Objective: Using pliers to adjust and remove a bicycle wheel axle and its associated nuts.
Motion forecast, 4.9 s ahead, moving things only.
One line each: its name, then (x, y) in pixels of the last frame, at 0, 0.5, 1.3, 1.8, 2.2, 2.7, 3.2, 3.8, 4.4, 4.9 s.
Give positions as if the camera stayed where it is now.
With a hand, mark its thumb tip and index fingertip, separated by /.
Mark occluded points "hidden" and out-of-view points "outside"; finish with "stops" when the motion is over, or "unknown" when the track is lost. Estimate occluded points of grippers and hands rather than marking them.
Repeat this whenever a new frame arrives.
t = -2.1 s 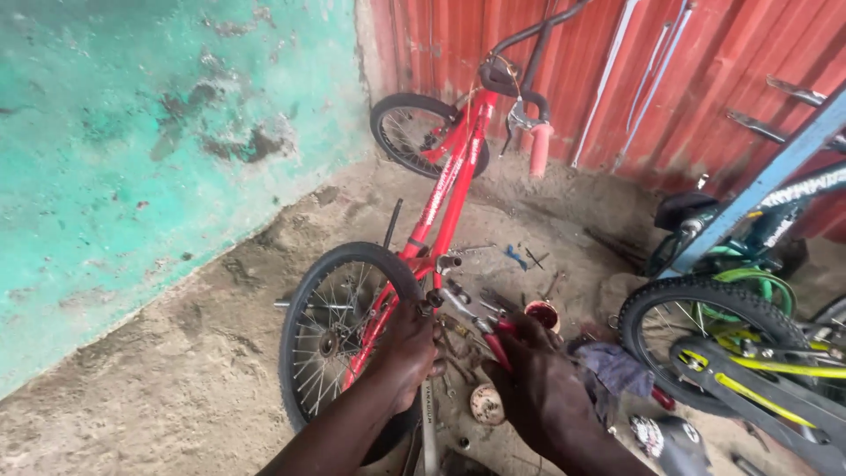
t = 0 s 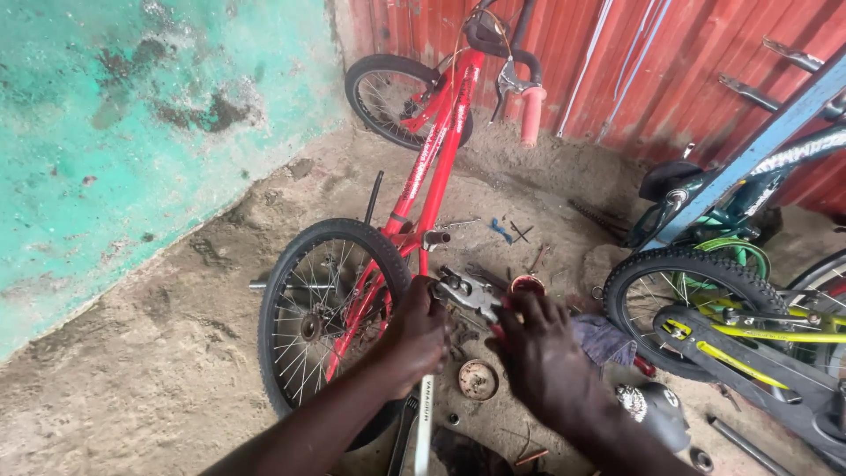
red-handled pliers: (490, 308) (515, 307) (492, 321) (505, 320) (479, 332) (523, 343) (478, 338) (478, 324) (520, 313) (512, 309)
silver combination wrench: (427, 389) (392, 388) (450, 395) (428, 409) (462, 395) (398, 431) (449, 409) (468, 386) (418, 405) (418, 386)
dark wheel axle with nuts: (434, 294) (464, 299) (435, 303) (459, 313) (425, 308) (469, 348) (421, 310) (418, 296) (468, 310) (460, 303)
left hand: (432, 306)/(431, 303) (454, 323)/(455, 314) (453, 317)/(452, 312) (455, 346)/(463, 333) (429, 311)/(438, 307) (459, 383)/(486, 358) (416, 308)/(432, 319) (442, 310)/(410, 273) (464, 336)/(466, 329) (458, 331)/(463, 328)
right hand: (490, 335)/(496, 309) (516, 330)/(519, 311) (500, 342)/(506, 335) (511, 344)/(508, 325) (484, 357)/(494, 345) (540, 359)/(522, 334) (479, 368)/(493, 354) (480, 337)/(493, 312) (528, 321)/(525, 270) (507, 334)/(515, 315)

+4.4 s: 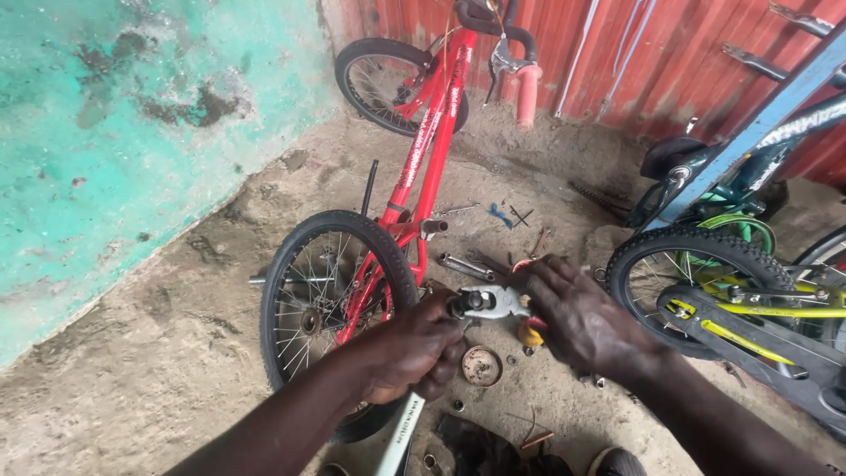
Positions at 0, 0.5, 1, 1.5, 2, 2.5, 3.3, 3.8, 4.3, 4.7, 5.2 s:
red-handled pliers: (518, 304) (511, 300) (501, 283) (482, 287) (487, 282) (490, 290) (517, 314) (492, 310) (491, 295) (495, 295) (529, 338)
silver combination wrench: (416, 401) (416, 382) (431, 373) (469, 359) (479, 355) (467, 372) (416, 416) (460, 387) (467, 378) (461, 384) (418, 444)
dark wheel axle with nuts: (465, 303) (456, 295) (427, 268) (418, 271) (426, 268) (430, 278) (462, 316) (430, 289) (428, 283) (432, 285) (474, 354)
left hand: (462, 329)/(464, 322) (455, 324)/(460, 321) (434, 297)/(432, 286) (451, 292)/(436, 269) (463, 289)/(441, 275) (463, 307)/(434, 281) (461, 378)/(469, 328) (459, 320)/(441, 299) (466, 314)/(430, 279) (476, 322)/(438, 286) (463, 420)/(487, 351)
right hand: (527, 312)/(522, 260) (506, 326)/(513, 306) (504, 325)/(505, 292) (486, 335)/(492, 302) (499, 295)/(497, 276) (505, 309)/(500, 284) (531, 324)/(535, 302) (493, 348)/(503, 326) (493, 321)/(506, 277) (500, 309)/(502, 292) (588, 302)/(545, 273)

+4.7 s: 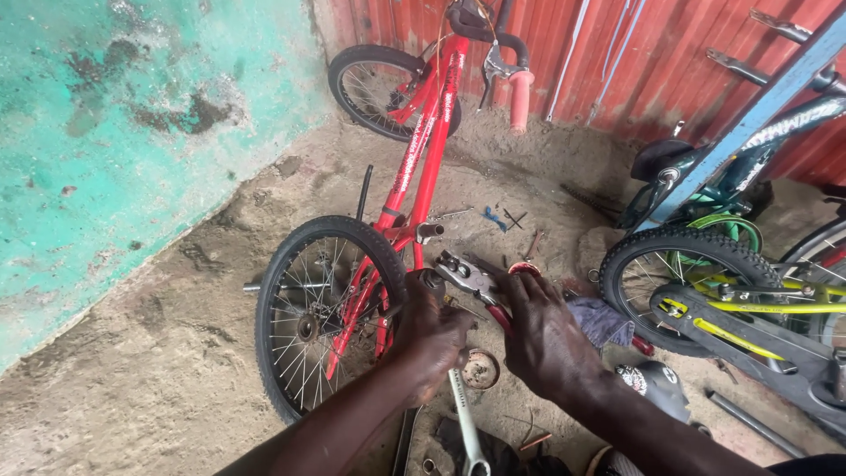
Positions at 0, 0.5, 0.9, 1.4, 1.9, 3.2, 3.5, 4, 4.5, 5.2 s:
red-handled pliers: (488, 291) (522, 333) (486, 282) (475, 272) (483, 218) (512, 278) (488, 282) (483, 271) (479, 259) (520, 271)
silver combination wrench: (456, 379) (414, 439) (433, 371) (470, 352) (480, 300) (403, 387) (433, 362) (464, 353) (476, 335) (414, 373)
dark wheel axle with nuts: (426, 283) (468, 350) (428, 271) (422, 261) (427, 211) (458, 288) (436, 264) (427, 259) (421, 243) (463, 272)
left hand: (469, 319)/(432, 283) (458, 414)/(481, 347) (455, 324)/(424, 264) (464, 278)/(436, 260) (471, 238)/(442, 211) (456, 352)/(484, 299) (460, 309)/(445, 292) (469, 289)/(443, 268) (467, 276)/(445, 260) (456, 340)/(458, 257)
right hand: (493, 305)/(494, 288) (579, 297)/(537, 269) (486, 317)/(495, 290) (485, 295)/(482, 269) (504, 248)/(497, 212) (526, 290)/(535, 259) (496, 314)/(490, 303) (494, 312)/(489, 288) (488, 276)/(506, 252) (544, 285)/(526, 247)

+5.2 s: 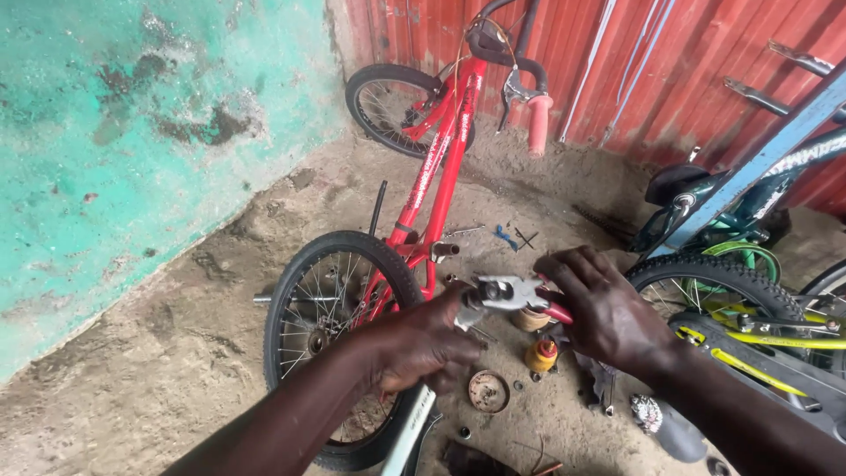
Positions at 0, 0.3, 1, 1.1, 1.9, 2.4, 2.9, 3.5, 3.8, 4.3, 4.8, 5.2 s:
red-handled pliers: (534, 294) (547, 308) (499, 300) (499, 299) (501, 280) (519, 290) (525, 313) (491, 288) (490, 288) (496, 284) (522, 291) (524, 312)
silver combination wrench: (427, 394) (442, 425) (476, 378) (482, 369) (490, 353) (476, 378) (430, 423) (474, 364) (488, 350) (491, 347) (465, 391) (425, 424)
dark wheel axle with nuts: (478, 294) (495, 319) (441, 278) (434, 273) (435, 261) (450, 276) (472, 318) (430, 271) (428, 268) (432, 266) (456, 290) (473, 325)
left hand: (471, 361)/(473, 278) (485, 391)/(500, 316) (472, 314)/(451, 289) (477, 314)/(459, 291) (482, 297)/(462, 278) (492, 327)/(459, 268) (469, 389)/(481, 331) (466, 305)/(446, 287) (472, 296)/(464, 298) (479, 298)/(449, 273) (494, 337)/(471, 297) (470, 389)/(482, 342)
right hand: (559, 308)/(541, 270) (557, 320)/(540, 272) (498, 338)/(511, 321) (498, 336)/(509, 322) (505, 287)/(511, 278) (522, 292)/(523, 281) (541, 315)/(541, 306) (502, 326)/(495, 290) (494, 313)/(498, 292) (505, 296)/(509, 275) (524, 306)/(524, 281) (533, 332)/(539, 291)

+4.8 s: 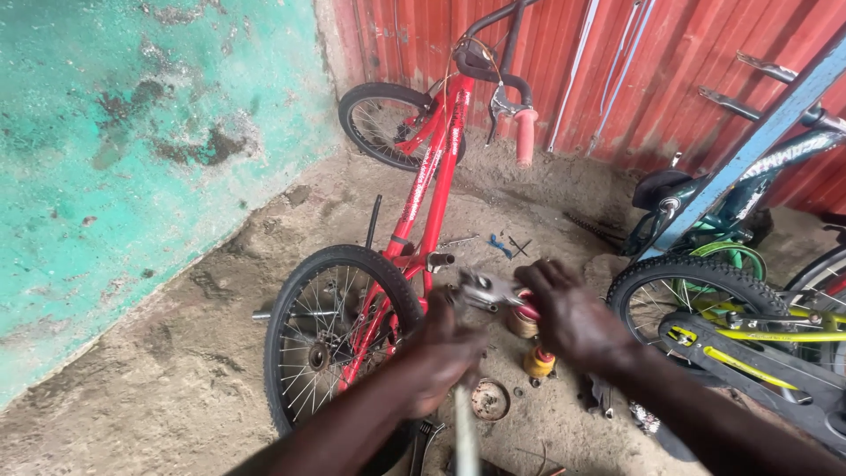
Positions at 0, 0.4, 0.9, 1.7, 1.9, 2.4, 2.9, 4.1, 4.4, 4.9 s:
red-handled pliers: (514, 295) (517, 315) (486, 295) (484, 285) (486, 285) (525, 326) (512, 301) (489, 270) (478, 274) (468, 277)
silver combination wrench: (461, 395) (422, 430) (443, 384) (484, 349) (489, 349) (428, 432) (406, 414) (465, 341) (463, 334) (462, 331)
dark wheel axle with nuts: (449, 296) (467, 330) (424, 283) (421, 275) (424, 274) (456, 345) (459, 313) (424, 258) (414, 256) (408, 255)
left hand: (488, 341)/(464, 303) (465, 394)/(477, 346) (458, 340)/(433, 290) (469, 299)/(462, 302) (478, 300)/(457, 293) (465, 394)/(474, 331) (466, 369)/(469, 331) (452, 277)/(445, 264) (450, 266)/(413, 243) (412, 246)/(423, 239)
right hand: (517, 309)/(516, 285) (526, 335)/(530, 294) (501, 334)/(495, 297) (496, 298)/(509, 269) (496, 299)/(502, 285) (534, 310)/(536, 288) (532, 310)/(525, 287) (496, 309)/(491, 281) (480, 321)/(486, 286) (473, 332)/(475, 296)

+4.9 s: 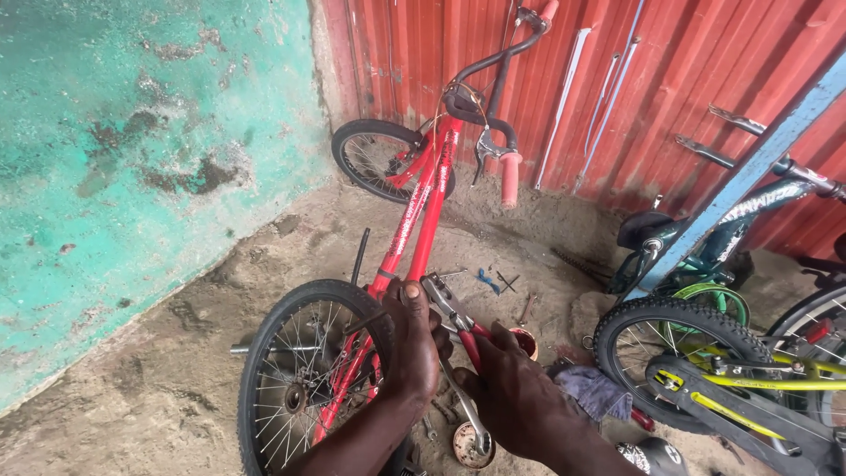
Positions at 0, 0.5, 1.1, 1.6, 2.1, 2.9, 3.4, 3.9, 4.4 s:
red-handled pliers: (461, 324) (458, 318) (465, 312) (505, 334) (504, 337) (471, 331) (470, 323) (492, 349) (491, 356)
silver combination wrench: (453, 382) (452, 364) (458, 349) (431, 438) (396, 448) (461, 394) (464, 394) (429, 445) (384, 475)
dark wheel axle with nuts: (400, 300) (399, 302) (412, 301) (444, 332) (450, 344) (414, 305) (409, 304) (427, 338) (439, 374)
left hand: (405, 293)/(416, 283) (410, 301)/(426, 295) (447, 321)/(438, 308) (453, 389)/(445, 336) (441, 388)/(451, 365) (441, 325)/(419, 290) (438, 322)/(415, 286) (447, 365)/(440, 362) (419, 420)/(446, 362)
right hand: (465, 382)/(468, 343) (464, 342)/(462, 336) (465, 335)/(475, 325) (549, 328)/(519, 304) (535, 338)/(533, 324) (469, 377)/(481, 349) (473, 363)/(496, 305) (497, 359)/(494, 342) (506, 378)/(515, 342)

